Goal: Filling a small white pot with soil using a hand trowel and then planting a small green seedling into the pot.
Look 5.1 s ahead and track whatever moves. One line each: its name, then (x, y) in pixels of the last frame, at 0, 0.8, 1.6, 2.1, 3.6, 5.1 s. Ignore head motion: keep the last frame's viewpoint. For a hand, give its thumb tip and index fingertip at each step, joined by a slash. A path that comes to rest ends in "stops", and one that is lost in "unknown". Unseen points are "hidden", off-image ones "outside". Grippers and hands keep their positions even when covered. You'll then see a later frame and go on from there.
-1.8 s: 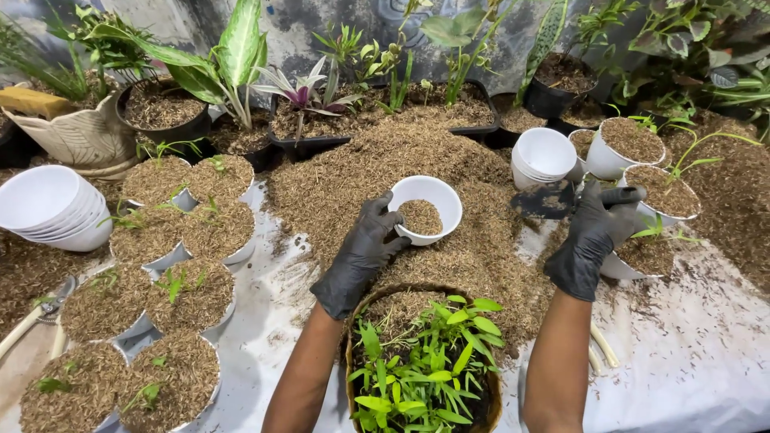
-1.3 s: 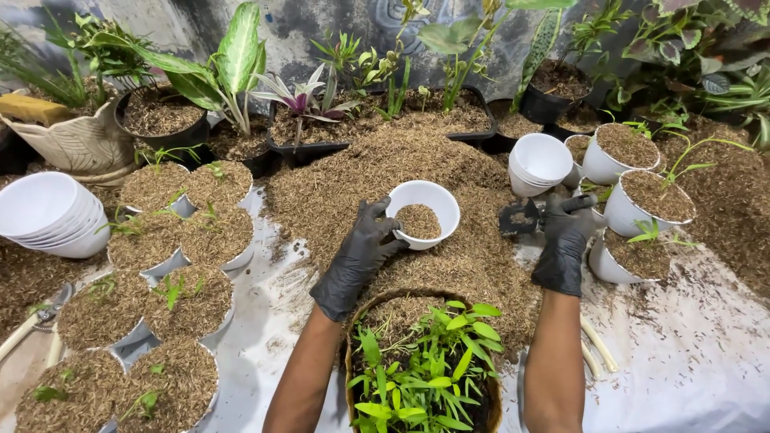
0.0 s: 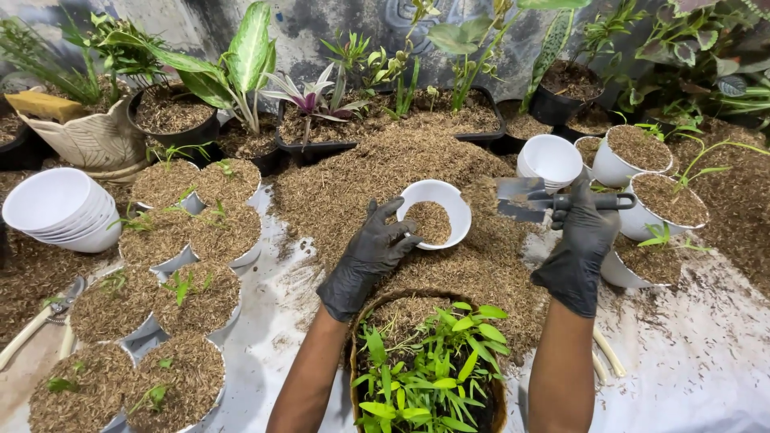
black hand trowel: (541, 201) (545, 223) (518, 219) (542, 210) (464, 220) (470, 216)
right hand: (580, 174)/(571, 195) (573, 200)/(585, 212) (539, 197)/(540, 213) (576, 191)/(570, 205) (475, 195)/(473, 198) (477, 199)/(477, 204)

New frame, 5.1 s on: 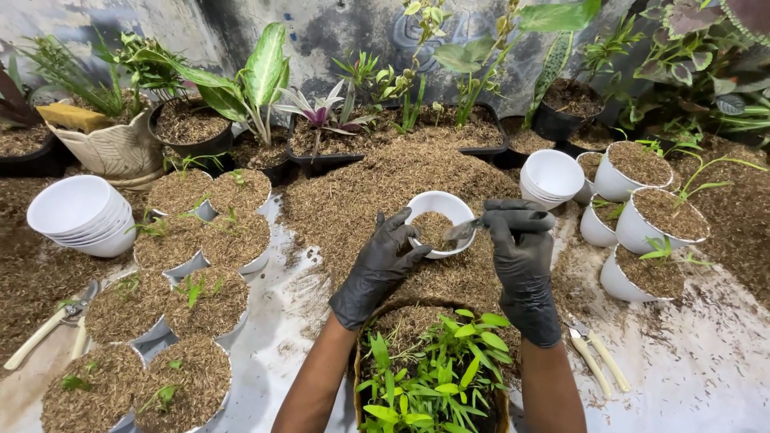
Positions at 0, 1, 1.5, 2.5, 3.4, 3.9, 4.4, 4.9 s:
black hand trowel: (474, 225) (469, 219) (471, 229) (467, 214) (576, 215) (576, 233) (534, 235) (534, 233)
left hand: (431, 253)/(416, 238) (433, 253)/(416, 225) (428, 251)/(413, 231) (430, 251)/(413, 232) (427, 250)/(413, 211) (432, 250)/(413, 232) stops
right hand: (481, 208)/(481, 213) (491, 204)/(486, 209) (489, 205)/(481, 215) (490, 203)/(483, 202) (607, 192)/(616, 204) (606, 215)/(605, 229) (557, 215)/(562, 228) (556, 211)/(558, 226)

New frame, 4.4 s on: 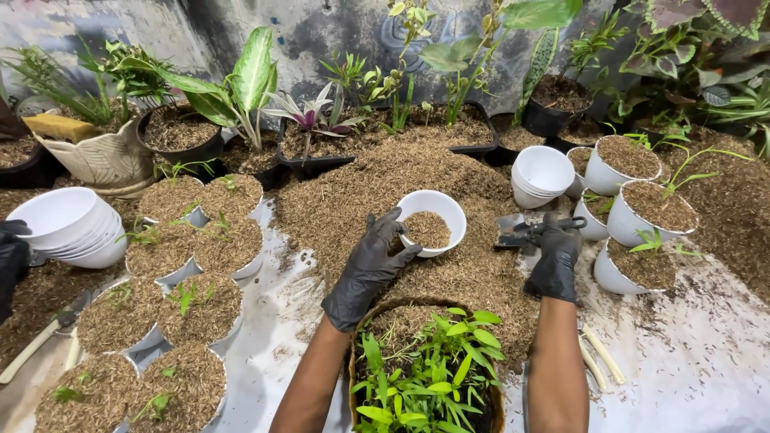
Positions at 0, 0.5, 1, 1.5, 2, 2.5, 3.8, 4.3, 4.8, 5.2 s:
black hand trowel: (527, 232) (526, 230) (540, 215) (485, 208) (475, 215) (472, 215) (466, 222) (459, 225) (465, 213) (453, 224)
right hand: (548, 211)/(554, 224) (546, 208)/(550, 223) (577, 188)/(572, 210) (494, 193)/(505, 200) (478, 203)/(488, 203) (476, 203)/(484, 204) (481, 201)/(481, 208) (471, 206)/(475, 209) (479, 200)/(478, 205) (464, 211)/(464, 213)

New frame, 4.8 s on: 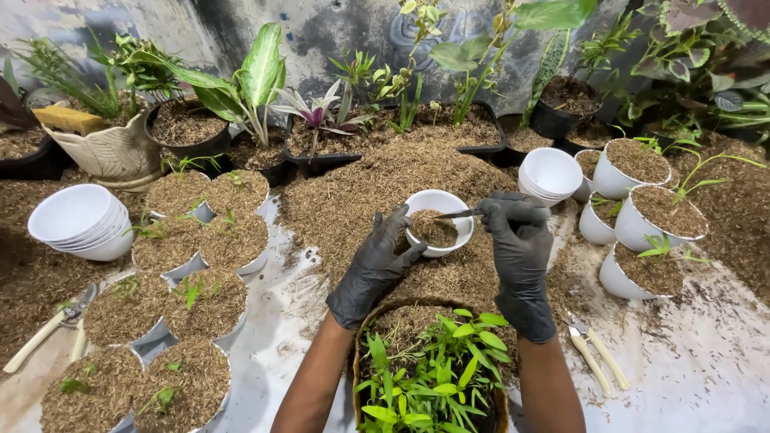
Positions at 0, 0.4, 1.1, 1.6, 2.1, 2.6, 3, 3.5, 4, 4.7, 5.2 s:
black hand trowel: (474, 213) (462, 224) (456, 215) (472, 226) (470, 219) (451, 219) (469, 215) (450, 218) (463, 222) (581, 222) (545, 226)
left hand: (423, 251)/(410, 226) (424, 253)/(412, 227) (428, 245)/(411, 223) (427, 245)/(411, 222) (425, 247)/(410, 224) (427, 246)/(411, 224) (427, 247)/(412, 225) (422, 247)/(407, 225) (423, 246)/(408, 226) (422, 245)/(413, 206) (427, 244)/(413, 225)
right hand: (489, 200)/(488, 205) (474, 211)/(474, 213) (470, 209)/(465, 203) (481, 205)/(487, 210) (487, 202)/(484, 206) (462, 211)/(462, 210) (488, 201)/(485, 203) (463, 213)/(461, 208) (473, 208)/(476, 208) (604, 200)/(612, 206) (563, 216)/(566, 230)

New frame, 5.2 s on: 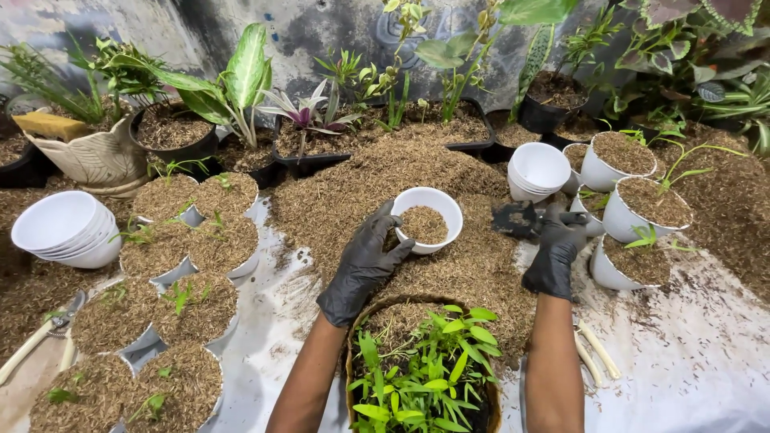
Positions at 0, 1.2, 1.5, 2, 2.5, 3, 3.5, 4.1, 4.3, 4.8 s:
black hand trowel: (535, 220) (533, 214) (537, 207) (490, 200) (469, 216) (558, 208) (560, 236) (519, 230) (531, 225) (524, 205)
left hand: (416, 241)/(402, 223) (415, 244)/(402, 224) (416, 243)/(402, 224) (416, 245)/(402, 223) (415, 244)/(402, 224) (412, 244)/(396, 201) (418, 244)/(405, 225) stops
right hand: (552, 209)/(556, 223) (559, 193)/(556, 209) (570, 173)/(565, 203) (508, 181)/(513, 193) (474, 195)/(475, 200) (591, 186)/(596, 190) (576, 213)/(583, 228) (539, 209)/(541, 219) (549, 207)/(549, 217) (568, 178)/(557, 205)

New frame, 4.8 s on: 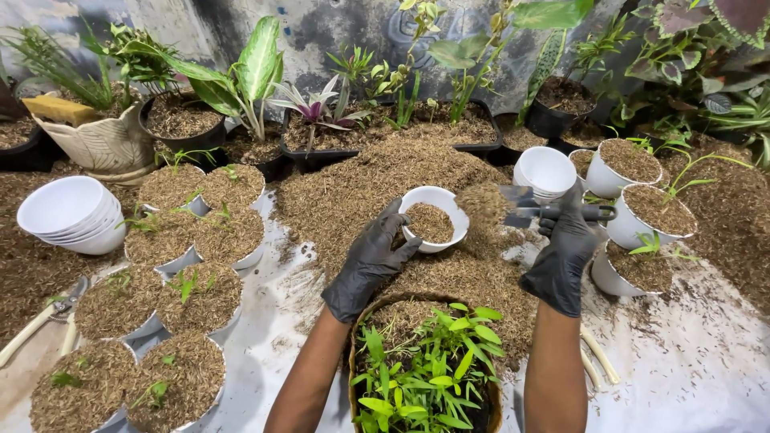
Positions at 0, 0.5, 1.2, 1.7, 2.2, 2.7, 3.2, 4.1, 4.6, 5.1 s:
black hand trowel: (531, 208) (490, 207) (484, 221) (456, 208) (461, 220) (539, 206) (534, 232) (505, 199) (523, 182) (534, 194)
left hand: (423, 241)/(412, 221) (423, 242)/(411, 222) (422, 244)/(411, 225) (420, 244)/(410, 225) (417, 245)/(405, 229) (415, 242)/(406, 205) (417, 243)/(406, 227) (420, 243)/(408, 228) (418, 244)/(407, 227) (418, 244)/(413, 224)
right hand: (576, 183)/(563, 209) (508, 189)/(511, 199) (488, 203)/(490, 207) (466, 208)/(468, 207) (471, 209)/(470, 210) (576, 185)/(560, 196) (554, 213)/(556, 224) (543, 185)/(549, 196) (554, 206)/(544, 200) (491, 199)/(497, 184)

